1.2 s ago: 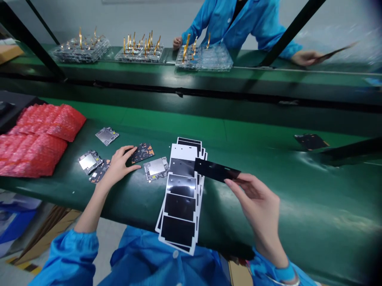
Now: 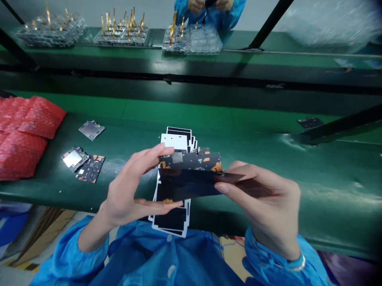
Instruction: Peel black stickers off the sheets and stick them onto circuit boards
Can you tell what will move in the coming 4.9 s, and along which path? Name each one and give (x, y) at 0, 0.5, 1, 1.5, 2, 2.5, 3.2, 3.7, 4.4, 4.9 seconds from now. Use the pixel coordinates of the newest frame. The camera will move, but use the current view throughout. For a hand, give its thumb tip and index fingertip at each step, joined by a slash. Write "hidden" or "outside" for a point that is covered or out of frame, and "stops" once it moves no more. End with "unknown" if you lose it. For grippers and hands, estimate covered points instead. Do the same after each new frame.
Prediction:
black sticker: (194, 184) (197, 185) (200, 186) (200, 134) (278, 121) stops
circuit board: (190, 162) (194, 164) (204, 164) (201, 131) (278, 121) stops
circuit board: (146, 158) (146, 158) (146, 158) (146, 158) (146, 158) (146, 158) (146, 158) (149, 155) (140, 156) (175, 168)
black sticker: (171, 157) (171, 157) (171, 157) (171, 157) (178, 155) (180, 163) (174, 166) (176, 168) (191, 166) (173, 190)
white sticker backing sheet: (174, 143) (174, 143) (174, 143) (174, 143) (181, 173) (183, 181) (174, 177) (173, 181) stops
left hand: (178, 205)/(166, 146) (180, 207)/(168, 146) (179, 205)/(178, 157) (187, 151)/(195, 137) (163, 164)/(160, 160) (176, 182)/(180, 178) (173, 180)/(174, 172) (154, 179)/(153, 165) (138, 169)/(128, 148) (168, 207)/(145, 156)
right hand: (211, 182)/(223, 189) (214, 184)/(228, 190) (215, 185)/(232, 195) (199, 176)/(203, 162) (178, 180)/(181, 155) (185, 174)/(180, 173) (192, 174)/(184, 173) (189, 171)/(192, 175) (202, 170)/(209, 172) (195, 186)/(205, 189)

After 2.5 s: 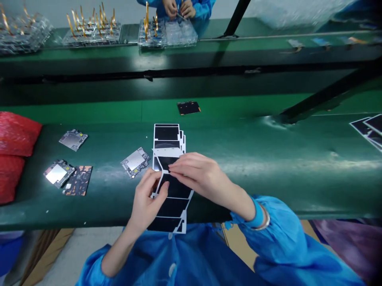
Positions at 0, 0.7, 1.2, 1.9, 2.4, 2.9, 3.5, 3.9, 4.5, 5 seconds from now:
circuit board: (135, 162) (135, 162) (137, 158) (128, 161) (149, 174) (155, 169) (155, 167) (174, 164) (175, 111) (175, 111)
black sticker: (167, 163) (162, 167) (165, 168) (178, 164) (155, 195) (168, 187) (164, 186) (174, 168) (175, 111) (175, 111)
black sticker: (177, 187) (177, 187) (177, 187) (177, 187) (177, 187) (177, 187) (177, 187) (177, 187) (177, 187) (164, 171)
left hand: (166, 182)/(170, 178) (165, 180)/(165, 172) (146, 182)/(144, 168) (129, 175)/(115, 155) (159, 210)/(120, 164) (160, 211)/(127, 163) (161, 210)/(134, 167) (164, 176)/(172, 169) (150, 175)/(146, 167) (157, 190)/(154, 180)
right hand: (173, 173)/(169, 173) (180, 172)/(171, 172) (178, 169)/(182, 172) (191, 165)/(198, 167) (181, 185)/(192, 186) (190, 187)/(202, 188) (192, 187)/(202, 189) (195, 170)/(194, 167) (171, 178)/(164, 163) (167, 191)/(162, 167)

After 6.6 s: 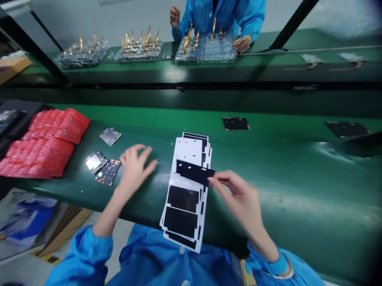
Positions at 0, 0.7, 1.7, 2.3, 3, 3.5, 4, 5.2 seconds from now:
circuit board: (110, 136) (142, 156) (198, 178) (205, 183) (219, 175) (209, 176) (228, 176) (219, 183)
black sticker: (195, 172) (209, 180) (194, 199) (204, 206) (216, 195) (289, 180) (218, 198) (218, 187)
left hand: (151, 161)/(148, 150) (132, 155)/(133, 147) (187, 218)/(178, 169) (186, 226)/(181, 172) (188, 207)/(201, 190) (187, 203)/(185, 167) (195, 219)/(197, 171) (193, 200)/(205, 190)
right hand: (210, 179)/(212, 183) (231, 183)/(231, 184) (221, 198)/(229, 202) (231, 206)/(244, 216) (235, 202)/(244, 212) (288, 188)/(304, 195) (235, 199)/(248, 205) (241, 186)/(237, 188)

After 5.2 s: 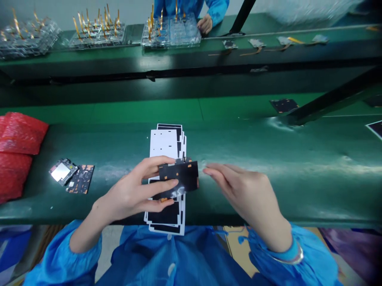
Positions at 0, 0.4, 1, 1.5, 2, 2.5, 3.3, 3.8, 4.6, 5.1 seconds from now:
circuit board: (178, 175) (228, 101) stops
black sticker: (178, 178) (228, 101) stops
circuit board: (81, 180) (81, 180) (81, 180) (81, 180) (81, 180) (81, 180) (118, 181) stops
black sticker: (169, 194) (169, 194) (160, 177) (160, 178) (146, 189) (145, 194) (165, 170) (165, 170) (170, 173) (168, 172)
white sticker backing sheet: (164, 147) (164, 171) (165, 167) (163, 168) (166, 167) (165, 172) (165, 172) (168, 176) (170, 175) (168, 172)
left hand: (166, 193)/(175, 181) (174, 136)/(168, 113) (161, 196)/(163, 195) (163, 200)/(159, 192) (160, 204)/(159, 185) (126, 197)/(122, 181) (113, 193)/(107, 179) (114, 193)/(109, 179) (178, 199)/(168, 170) (178, 199)/(184, 183)
right hand: (207, 170)/(207, 172) (163, 210)/(158, 175) (167, 192)/(158, 182) (178, 185)/(173, 190) (168, 193)/(161, 182) (168, 190)/(168, 195) (190, 177)/(179, 169) (184, 179)/(172, 175) (188, 176)/(187, 172) (183, 174)/(183, 178)

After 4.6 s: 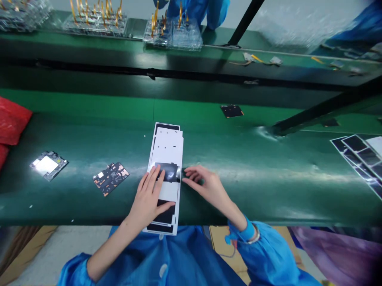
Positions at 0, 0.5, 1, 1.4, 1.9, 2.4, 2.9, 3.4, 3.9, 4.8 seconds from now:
circuit board: (111, 178) (111, 178) (111, 178) (110, 179) (109, 180) (107, 181) (161, 170) (173, 172) (178, 174) (163, 186)
black sticker: (168, 172) (166, 173) (177, 176) (196, 172) (196, 170) (187, 168) (153, 197) (178, 194) (182, 196) (213, 174)
white sticker backing sheet: (166, 175) (164, 172) (178, 164) (113, 168) (136, 165) stops
left hand: (173, 199)/(165, 170) (172, 199)/(179, 184) (169, 201)/(173, 184) (100, 188)/(96, 170) (114, 188)/(113, 170) (102, 192)/(95, 176) (159, 220)/(140, 167) (160, 231)/(133, 163) (161, 232)/(141, 166) (156, 211)/(131, 160)
right hand: (184, 176)/(183, 173) (179, 175)/(179, 178) (193, 184)/(190, 187) (221, 182)/(213, 186) (218, 177)/(214, 183) (204, 172)/(208, 175) (182, 189)/(191, 193) (205, 195)/(216, 200) (210, 197)/(222, 200) (236, 174)/(245, 175)

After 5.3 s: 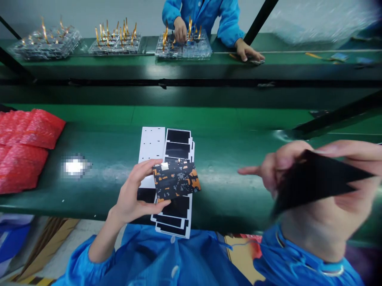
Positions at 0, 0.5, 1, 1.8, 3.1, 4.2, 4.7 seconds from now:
circuit board: (176, 180) (180, 181) (180, 188) (182, 187) (185, 176) (185, 169) (186, 167)
black sticker: (316, 179) (205, 208) (200, 212) (203, 209) (198, 200) (187, 187) (189, 185)
left hand: (168, 198)/(159, 160) (177, 215)/(167, 168) (182, 236)/(172, 172) (182, 237)/(173, 173) (182, 225)/(169, 169) (175, 210)/(156, 163) (175, 209)/(157, 163)
right hand: (287, 169)/(318, 157) (203, 190)/(198, 147) (196, 195)/(185, 162) (199, 194)/(187, 167) (205, 198)/(205, 158) (210, 179)/(206, 177) (212, 180)/(213, 146)

